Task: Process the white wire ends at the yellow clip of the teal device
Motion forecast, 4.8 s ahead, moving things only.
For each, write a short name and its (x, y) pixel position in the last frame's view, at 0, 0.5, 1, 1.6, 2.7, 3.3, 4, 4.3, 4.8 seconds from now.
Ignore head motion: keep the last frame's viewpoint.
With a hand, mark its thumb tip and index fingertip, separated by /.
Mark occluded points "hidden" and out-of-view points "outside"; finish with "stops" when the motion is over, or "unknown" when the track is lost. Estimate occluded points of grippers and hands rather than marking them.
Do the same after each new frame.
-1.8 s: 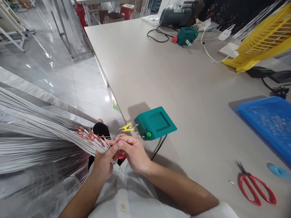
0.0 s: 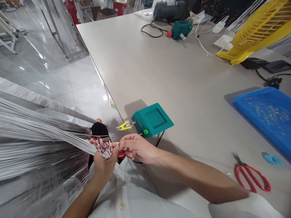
bundle of white wires with red tips: (104, 149) (100, 139) (106, 134) (104, 134) (100, 142) (109, 147) (102, 144) (107, 146) (105, 146)
left hand: (118, 145)/(119, 145) (115, 138)/(112, 128) (119, 134)/(115, 126) (118, 135)/(114, 127) (117, 145)/(118, 148) (122, 148)/(119, 157) (117, 142)/(117, 138) (118, 143)/(118, 141) (115, 143)/(117, 143)
right hand: (122, 146)/(122, 150) (129, 125)/(127, 123) (130, 125)/(132, 127) (127, 132)/(123, 118) (119, 143)/(117, 145) (116, 142)/(115, 145) (121, 141)/(117, 144) (120, 140)/(117, 142) (123, 138)/(118, 137)

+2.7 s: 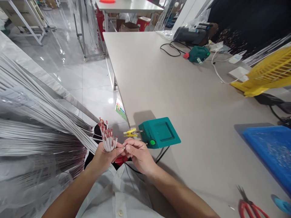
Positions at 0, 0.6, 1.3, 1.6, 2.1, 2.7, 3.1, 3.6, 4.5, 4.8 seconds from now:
bundle of white wires with red tips: (108, 141) (116, 147) (109, 144) (113, 146) (110, 145) (100, 144) (101, 143) (105, 145) (113, 150) (107, 146)
left hand: (124, 148)/(124, 151) (128, 152)/(123, 160) (123, 145)/(124, 141) (123, 146)/(124, 144) (122, 145)/(123, 146) (118, 150)/(118, 152) (119, 149)/(119, 151) (121, 148)/(123, 152) (123, 149)/(123, 153) (122, 146)/(122, 148)
right hand: (126, 146)/(124, 148) (124, 144)/(121, 147) (128, 144)/(124, 146) (126, 144)/(124, 145) (131, 142)/(127, 140) (121, 149)/(120, 149) (121, 147)/(119, 149) (122, 145)/(122, 148) (127, 150)/(125, 152) (130, 150)/(126, 147)

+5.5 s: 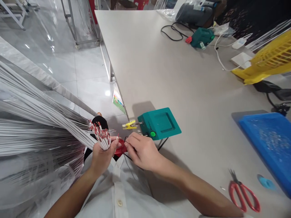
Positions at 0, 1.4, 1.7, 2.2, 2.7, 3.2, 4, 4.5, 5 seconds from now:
bundle of white wires with red tips: (103, 140) (107, 136) (108, 129) (111, 128) (109, 129) (98, 133) (109, 136) (92, 133) (105, 136)
left hand: (120, 140)/(120, 141) (121, 138)/(118, 130) (123, 132)/(119, 123) (125, 131)/(121, 123) (123, 132)/(119, 124) (116, 138)/(115, 137) (123, 140)/(121, 144) (111, 132)/(112, 131) (121, 139)/(122, 137)
right hand: (127, 143)/(126, 145) (134, 132)/(131, 124) (137, 124)/(135, 123) (135, 124)/(138, 127) (131, 131)/(130, 116) (125, 138)/(120, 134) (123, 141)/(119, 139) (126, 138)/(126, 142) (124, 138)/(122, 141)

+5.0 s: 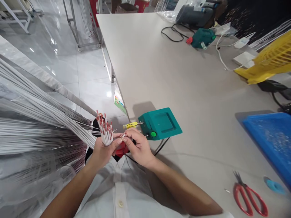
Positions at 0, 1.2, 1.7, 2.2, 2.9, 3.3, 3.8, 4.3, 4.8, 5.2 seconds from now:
bundle of white wires with red tips: (106, 136) (106, 139) (105, 145) (98, 139) (106, 143) (103, 140) (101, 140) (104, 139) (103, 140) (99, 140)
left hand: (122, 138)/(123, 136) (119, 142)/(121, 142) (120, 147)/(121, 146) (118, 141)/(118, 140) (121, 143)/(123, 145) (119, 138)/(120, 142) (119, 140)/(121, 141) (119, 140)/(121, 142) (119, 140)/(120, 140) (118, 139)/(118, 138)
right hand: (125, 137)/(123, 141) (132, 144)/(126, 142) (125, 143)/(123, 147) (122, 134)/(117, 136) (123, 141)/(125, 141) (132, 137)/(128, 139) (124, 134)/(122, 138) (123, 134)/(122, 139) (123, 135)/(121, 136) (124, 136)/(124, 141)

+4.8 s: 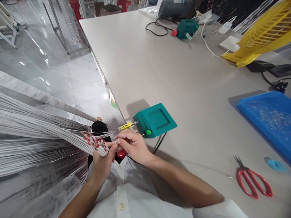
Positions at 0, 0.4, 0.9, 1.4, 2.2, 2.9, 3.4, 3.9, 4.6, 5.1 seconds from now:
bundle of white wires with red tips: (99, 147) (96, 148) (104, 147) (98, 147) (99, 147) (105, 142) (102, 133) (108, 132) (103, 136) (96, 140)
left hand: (115, 145)/(117, 143) (114, 144)/(115, 142) (118, 146)/(119, 152) (115, 144)/(116, 144) (115, 144)/(117, 144) (119, 144)/(118, 146) (117, 135)/(114, 126) (122, 134)/(117, 126) (117, 136)/(113, 128) (114, 141)/(113, 141)
right hand: (118, 139)/(117, 140) (120, 139)/(120, 145) (119, 141)/(117, 144) (122, 137)/(120, 143) (123, 146)/(124, 148) (125, 146)/(127, 148) (133, 125)/(129, 123) (134, 124)/(133, 128) (127, 136)/(125, 117) (118, 139)/(113, 140)

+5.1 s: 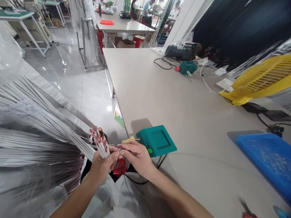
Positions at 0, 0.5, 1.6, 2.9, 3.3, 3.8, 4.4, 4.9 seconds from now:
bundle of white wires with red tips: (102, 147) (105, 150) (92, 142) (105, 153) (100, 154) (99, 150) (97, 151) (94, 151)
left hand: (118, 151)/(117, 152) (119, 153)/(119, 154) (110, 146)/(111, 142) (119, 155)/(122, 157) (116, 160)/(116, 164) (115, 153)/(116, 156) (114, 153)/(116, 153) (113, 152)/(114, 152)
right hand: (122, 150)/(118, 150) (129, 146)/(126, 141) (123, 149)/(123, 155) (124, 153)/(120, 148) (118, 159)/(118, 162) (120, 152)/(115, 152) (122, 147)/(119, 150) (125, 151)/(120, 150)

